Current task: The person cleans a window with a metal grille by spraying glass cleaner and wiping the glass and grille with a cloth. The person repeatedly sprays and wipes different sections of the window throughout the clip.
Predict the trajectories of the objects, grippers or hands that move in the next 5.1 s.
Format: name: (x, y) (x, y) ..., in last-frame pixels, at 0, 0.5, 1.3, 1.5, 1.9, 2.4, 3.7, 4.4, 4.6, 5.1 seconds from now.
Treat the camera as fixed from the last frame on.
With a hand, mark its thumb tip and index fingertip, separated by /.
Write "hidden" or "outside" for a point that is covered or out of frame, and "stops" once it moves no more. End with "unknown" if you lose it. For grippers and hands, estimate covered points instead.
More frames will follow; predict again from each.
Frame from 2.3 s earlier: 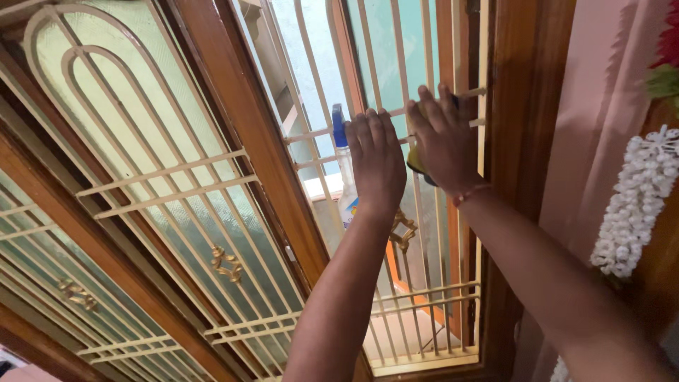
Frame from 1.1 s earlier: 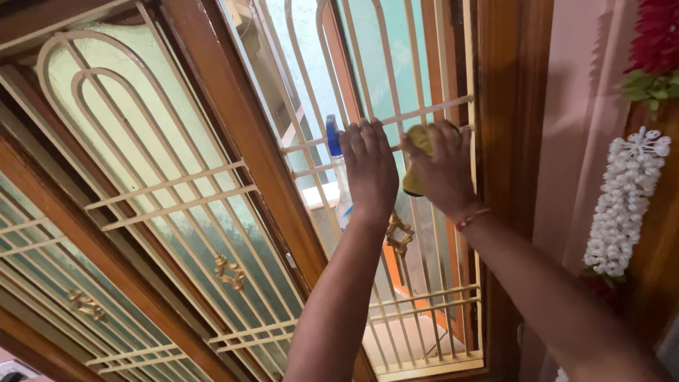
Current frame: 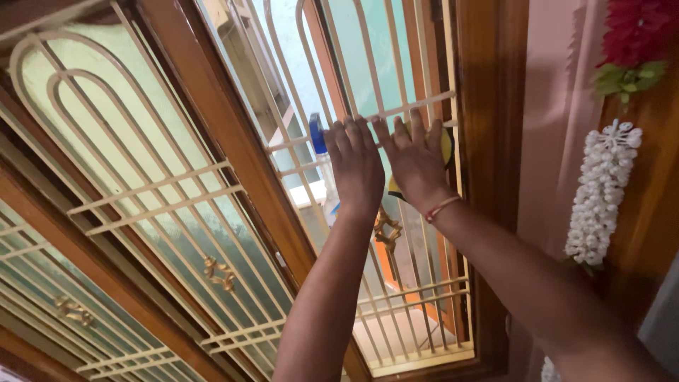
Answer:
yellow cloth with dark edging: (421, 154) (418, 162) (435, 178) (434, 175) (437, 177) (434, 173) (418, 179) (417, 185) (410, 187) (427, 182)
left hand: (367, 147)/(354, 115) (367, 148)/(354, 116) (366, 145)/(356, 113) (366, 147)/(355, 113) (366, 147)/(355, 113) (367, 144)/(356, 110) (365, 147)/(351, 116) (365, 144)/(356, 120) (372, 141)/(364, 135) (374, 145)/(359, 142)
right hand: (397, 151)/(378, 117) (401, 156)/(385, 123) (426, 156)/(422, 122) (427, 139)/(418, 115) (429, 139)/(419, 116) (442, 144)/(431, 120) (408, 165)/(414, 124) (417, 150)/(408, 140) (408, 155)/(399, 144) (427, 148)/(420, 136)

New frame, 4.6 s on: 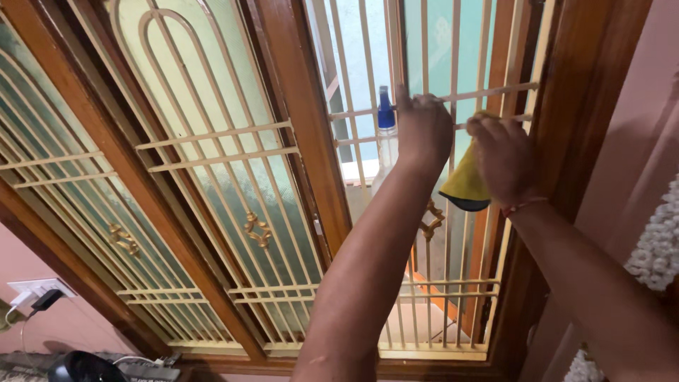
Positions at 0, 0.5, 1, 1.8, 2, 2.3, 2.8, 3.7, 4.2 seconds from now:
yellow cloth with dark edging: (472, 170) (489, 168) (480, 170) (476, 168) (427, 158) (449, 153) (412, 168) (443, 155) (500, 139)
left hand: (438, 119)/(431, 111) (440, 122)/(424, 119) (437, 113)/(431, 103) (451, 207)/(457, 173) (440, 220)/(434, 186) (391, 206)/(392, 169) (380, 176)/(358, 138) (398, 154)/(359, 134) (411, 173)/(405, 146)
right hand: (476, 137)/(469, 124) (496, 133)/(491, 119) (485, 140)/(484, 123) (466, 129)/(460, 115) (416, 125)/(403, 119) (446, 115)/(438, 104) (392, 126)/(385, 120) (448, 107)/(446, 107) (466, 112)/(461, 100)

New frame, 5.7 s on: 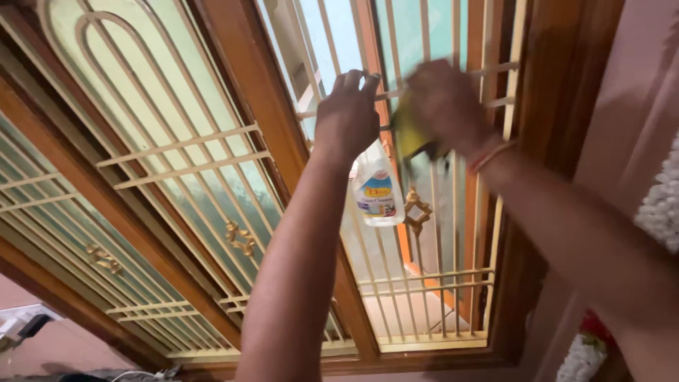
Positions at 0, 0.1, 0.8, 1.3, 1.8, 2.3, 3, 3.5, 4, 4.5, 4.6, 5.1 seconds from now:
yellow cloth with dark edging: (417, 122) (458, 97) (494, 117) (403, 118) (474, 131) (424, 159) (419, 146) (425, 142) (431, 217) (429, 195) (427, 201) (430, 142)
left hand: (367, 101)/(376, 70) (361, 99)/(376, 68) (382, 128)/(356, 61) (371, 139)/(337, 87) (371, 140)/(338, 94) (368, 126)/(336, 96) (377, 124)/(341, 91) (369, 122)/(332, 90) (376, 122)/(338, 91) stops
right hand: (406, 91)/(402, 79) (468, 36)/(465, 24) (489, 88)/(494, 84) (394, 84)/(397, 68) (460, 110)/(463, 108) (417, 135)/(402, 124) (418, 125)/(404, 104) (431, 104)/(419, 86) (434, 210)/(420, 198) (420, 190)/(410, 170) (426, 199)/(413, 182) (427, 131)/(416, 115)

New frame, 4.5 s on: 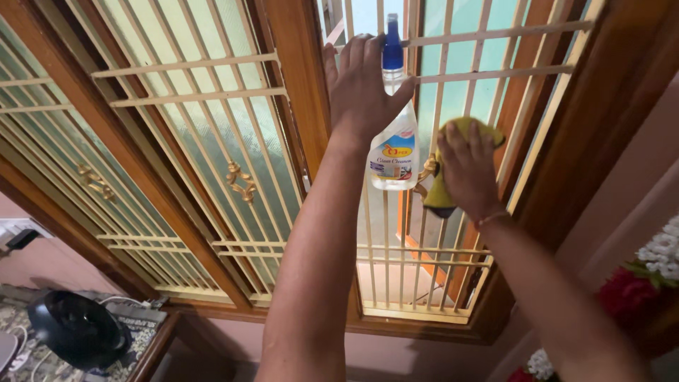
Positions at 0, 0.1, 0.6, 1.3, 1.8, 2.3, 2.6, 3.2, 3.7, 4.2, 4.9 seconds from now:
clear spray bottle with blue nozzle: (395, 119) (395, 119) (395, 119) (395, 119) (405, 77) (399, 231) (400, 253) (398, 268) (398, 279) (394, 264) (393, 255)
yellow cloth with dark edging: (454, 164) (450, 171) (470, 105) (476, 114) (468, 184) (438, 202) (436, 227) (434, 225) (436, 203) (428, 201) (435, 223)
left hand: (413, 76)/(377, 33) (414, 78)/(377, 34) (412, 74)/(377, 31) (421, 71)/(376, 31) (433, 57)/(392, 29) (415, 201)/(400, 182) (419, 220)/(417, 206) (423, 239)/(414, 240) (421, 247)/(412, 237) (415, 235)/(406, 215) (415, 230)/(406, 208)
right hand: (445, 158)/(439, 135) (449, 169)/(439, 149) (469, 93)/(461, 71) (476, 110)/(467, 91) (471, 166)/(467, 156) (440, 197)/(440, 175) (443, 212)/(439, 197) (425, 226)/(417, 216) (434, 217)/(426, 206) (421, 200)/(409, 179) (434, 213)/(429, 204)

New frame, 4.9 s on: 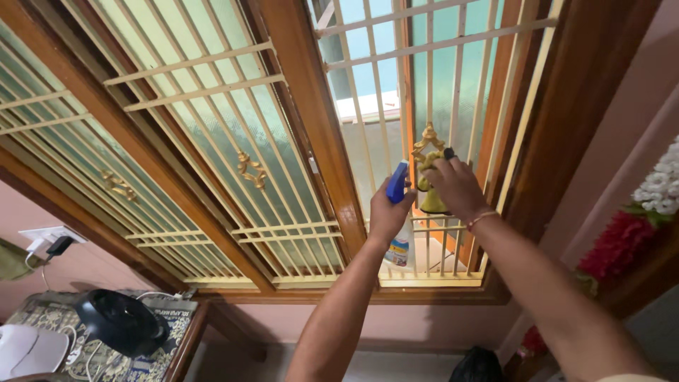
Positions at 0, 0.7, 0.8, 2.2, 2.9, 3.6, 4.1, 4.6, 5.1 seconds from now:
clear spray bottle with blue nozzle: (398, 218) (393, 219) (394, 221) (394, 223) (403, 221) (402, 220) (406, 223) (400, 226) (412, 222)
yellow cloth with dark edging: (434, 185) (436, 174) (436, 174) (425, 140) (433, 147) (434, 172) (432, 161) (431, 143) (451, 88)
left hand: (416, 191)/(406, 172) (409, 194)/(403, 178) (409, 192)/(403, 177) (409, 195)/(404, 180) (418, 191)/(414, 186) (423, 192)/(415, 188) (425, 193)/(418, 185) (413, 199)/(410, 184) (426, 191)/(423, 176)
right hand: (433, 175)/(427, 167) (439, 147)/(428, 137) (436, 146)/(430, 130) (426, 148)/(416, 130) (427, 163)/(417, 148) (427, 201)/(417, 187) (424, 183)/(417, 173) (426, 162)/(413, 148) (449, 93)/(437, 64)

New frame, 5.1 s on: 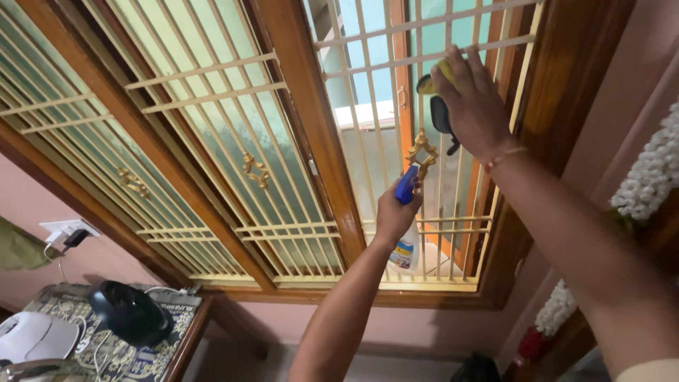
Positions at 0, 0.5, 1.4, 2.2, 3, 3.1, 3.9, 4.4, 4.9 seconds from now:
clear spray bottle with blue nozzle: (405, 224) (419, 239) (427, 210) (436, 222) (445, 233) (443, 238) (421, 245) (416, 252) (412, 255)
yellow cloth with dark edging: (441, 95) (442, 186) (471, 79) (452, 196) (475, 170) (472, 181) (471, 83) (451, 194) (445, 224)
left hand: (419, 194)/(416, 180) (434, 212)/(430, 199) (442, 181)/(433, 167) (449, 192)/(439, 181) (462, 202)/(454, 191) (461, 207)/(452, 197) (438, 214)/(431, 204) (433, 223)/(426, 211) (428, 227)/(422, 217)
right hand: (439, 100)/(428, 73) (443, 200)/(437, 180) (456, 95)/(462, 63) (459, 202)/(446, 194) (473, 190)/(465, 166) (471, 201)/(463, 182) (469, 105)/(464, 71) (455, 206)/(441, 189) (456, 226)/(439, 206)

